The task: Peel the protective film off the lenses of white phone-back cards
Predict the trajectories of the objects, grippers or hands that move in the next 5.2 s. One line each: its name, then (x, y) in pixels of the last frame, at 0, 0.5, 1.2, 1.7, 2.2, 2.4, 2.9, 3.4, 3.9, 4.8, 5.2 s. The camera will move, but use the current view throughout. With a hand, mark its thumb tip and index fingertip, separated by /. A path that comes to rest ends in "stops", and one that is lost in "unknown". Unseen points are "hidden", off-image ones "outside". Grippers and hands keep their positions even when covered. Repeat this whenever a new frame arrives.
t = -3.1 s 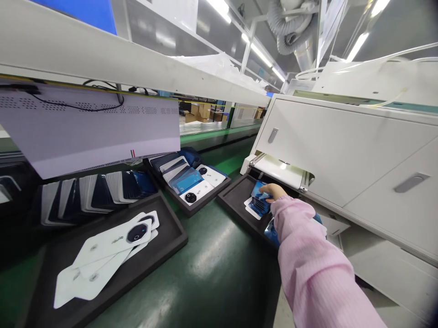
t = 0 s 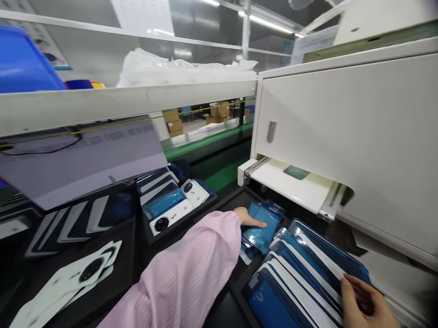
stack of blue-filmed phone backs: (262, 225) (258, 225) (235, 214) (236, 213) (169, 245) (110, 268) outside outside outside outside outside
left hand: (255, 221)/(251, 217) (259, 223)/(258, 225) (234, 215)/(230, 199) (232, 209)/(231, 205) (159, 222)/(165, 221) (92, 245)/(102, 241) outside outside outside outside outside

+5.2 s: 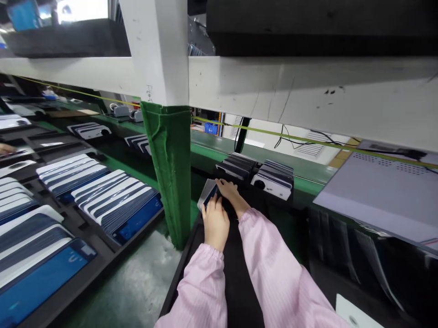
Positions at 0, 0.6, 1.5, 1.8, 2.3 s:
stack of blue-filmed phone backs: (213, 193) (220, 198) (223, 209) stops
left hand: (228, 207)/(225, 198) (224, 205)/(221, 197) outside unknown
right hand: (216, 183)/(221, 181) (226, 192)/(229, 190) outside unknown

